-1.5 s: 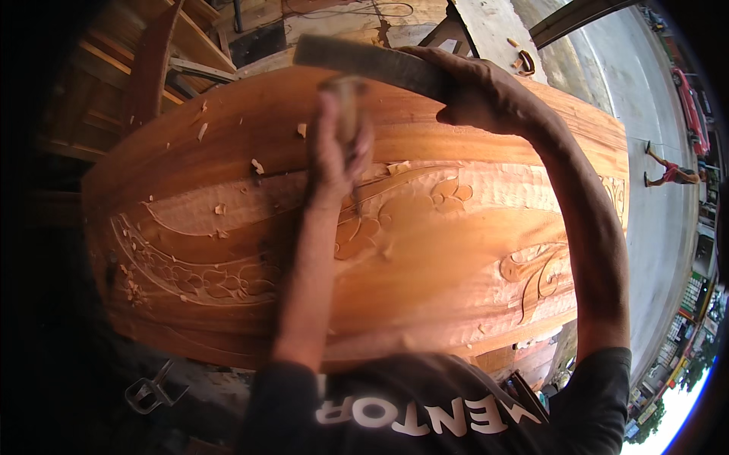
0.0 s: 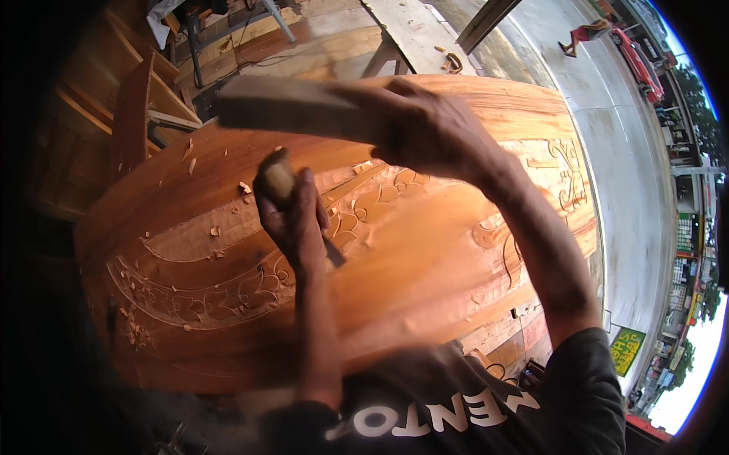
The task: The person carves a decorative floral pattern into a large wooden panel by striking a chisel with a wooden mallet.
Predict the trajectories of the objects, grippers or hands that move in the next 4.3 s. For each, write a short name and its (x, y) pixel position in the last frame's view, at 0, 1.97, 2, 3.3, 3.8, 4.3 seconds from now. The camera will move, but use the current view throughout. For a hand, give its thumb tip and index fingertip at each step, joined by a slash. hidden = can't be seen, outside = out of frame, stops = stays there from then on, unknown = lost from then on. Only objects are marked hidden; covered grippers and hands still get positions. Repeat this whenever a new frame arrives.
wooden-handled chisel: (298, 207) (290, 331) (297, 331) (391, 251) (385, 246) (382, 247)
dark wooden block mallet: (319, 111) (486, 219) (485, 220) (491, 332) (458, 292) (440, 298)
left hand: (307, 171)/(294, 158) (307, 334)/(275, 312) (313, 334)/(283, 310) (434, 275)/(421, 260) (427, 272)/(411, 260) (420, 270)/(404, 262)
right hand: (385, 145)/(347, 91) (500, 257)/(515, 239) (499, 257)/(515, 241) (427, 333)/(456, 321) (399, 327)/(453, 309) (380, 332)/(440, 313)

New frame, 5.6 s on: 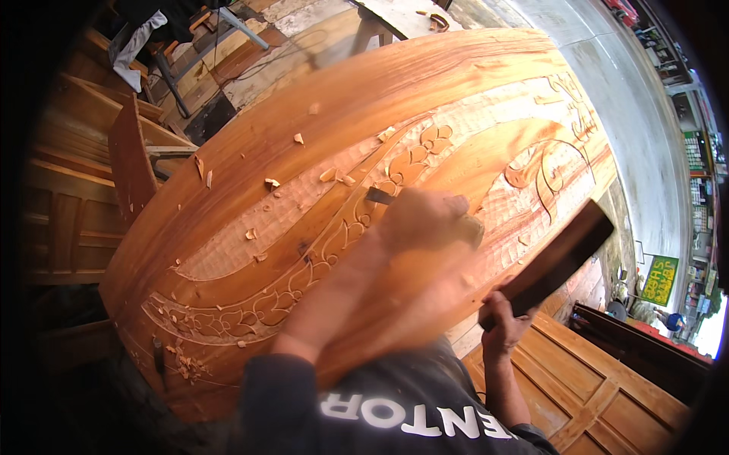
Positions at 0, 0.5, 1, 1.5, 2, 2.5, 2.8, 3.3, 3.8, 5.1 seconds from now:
wooden-handled chisel: (426, 215) (428, 215) (421, 210) (425, 213) (417, 215) (421, 221) (421, 220) (415, 217) (422, 222) (414, 226)
dark wooden block mallet: (549, 265) (525, 259) (506, 258) (536, 276) (488, 244) (562, 292) (540, 271) (483, 247) (531, 270) (511, 257)
left hand: (471, 226)/(452, 220) (467, 225)/(450, 219) (459, 225)/(442, 214) (466, 228)/(447, 220) (457, 229)/(444, 222) (461, 233)/(447, 227) (458, 230)/(446, 225) (451, 224)/(437, 220) (463, 235)/(451, 231) (452, 236)/(437, 233)
right hand: (493, 294)/(524, 276) (458, 290)/(497, 267) (435, 297)/(486, 264) (458, 303)/(502, 276) (438, 293)/(498, 260) (488, 302)/(511, 285) (465, 298)/(508, 273) (436, 293)/(493, 262) (466, 309)/(513, 283) (457, 302)/(494, 276)

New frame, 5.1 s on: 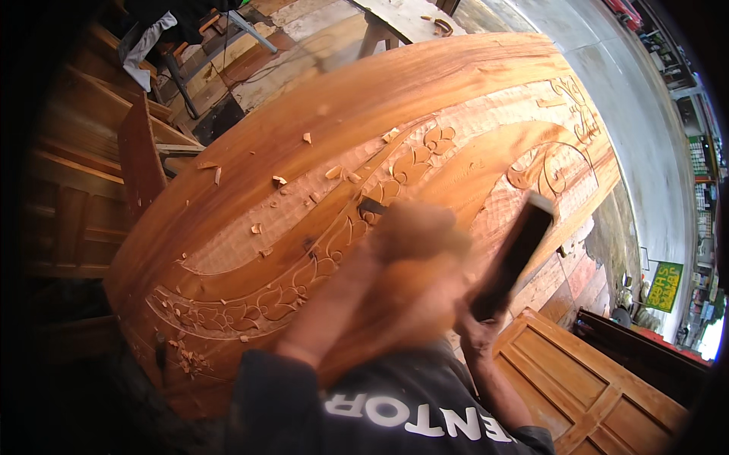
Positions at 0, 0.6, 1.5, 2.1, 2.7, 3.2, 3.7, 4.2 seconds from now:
wooden-handled chisel: (416, 224) (413, 226) (418, 231) (410, 230) (410, 234) (373, 255) (415, 237) (410, 249)
dark wooden block mallet: (513, 257) (480, 253) (566, 291) (515, 254) (489, 263) (447, 280) (497, 283) (487, 269)
left hand: (453, 235)/(439, 231) (448, 239)/(433, 232) (460, 237)/(443, 233) (451, 233)/(435, 231) (447, 244)/(432, 239) (419, 264)/(404, 257) (447, 253)/(432, 245) (454, 260)/(434, 255)
right hand: (459, 301)/(495, 275) (432, 302)/(482, 268) (495, 305)/(519, 290) (462, 300)/(501, 270) (433, 308)/(487, 275) (424, 314)/(472, 287) (436, 310)/(483, 281) (437, 308)/(493, 273)

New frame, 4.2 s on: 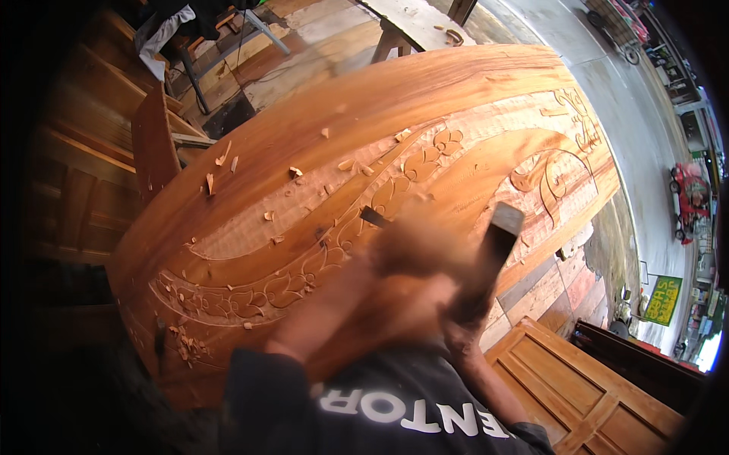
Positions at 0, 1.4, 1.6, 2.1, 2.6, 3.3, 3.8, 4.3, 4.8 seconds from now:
wooden-handled chisel: (415, 241) (326, 155) (325, 158) (326, 160) (329, 160) (322, 166) (292, 169) (301, 171) (312, 170)
dark wooden block mallet: (487, 264) (314, 84) (317, 55) (306, 95) (327, 55) (290, 80) (400, 47) (355, 54) (318, 58)
left hand: (456, 253)/(437, 247) (310, 115)/(312, 118) (311, 118)/(312, 120) (315, 117)/(320, 123) (315, 121)/(320, 124) (295, 135)/(305, 131) (269, 138)/(273, 132) (276, 140)/(282, 135) (293, 130)/(298, 132)
right hand: (438, 302)/(493, 268) (355, 85)/(310, 65) (344, 87)/(303, 59) (349, 92)/(308, 71) (343, 90)/(328, 70) (344, 88)/(310, 56) (409, 85)/(402, 37) (354, 61)/(315, 18) (327, 87)/(291, 78)

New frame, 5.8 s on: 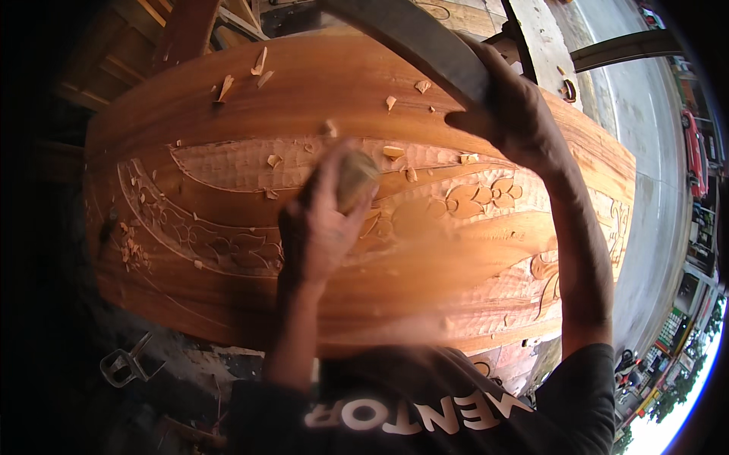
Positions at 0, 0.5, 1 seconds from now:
wooden-handled chisel: (354, 182) (376, 260) (339, 148)
dark wooden block mallet: (421, 48) (509, 150) (530, 165)
left hand: (369, 194)/(349, 147) (397, 256)/(421, 226) (296, 101)/(319, 86)
right hand: (453, 119)/(455, 40) (488, 215)/(513, 162) (503, 216)/(525, 178)

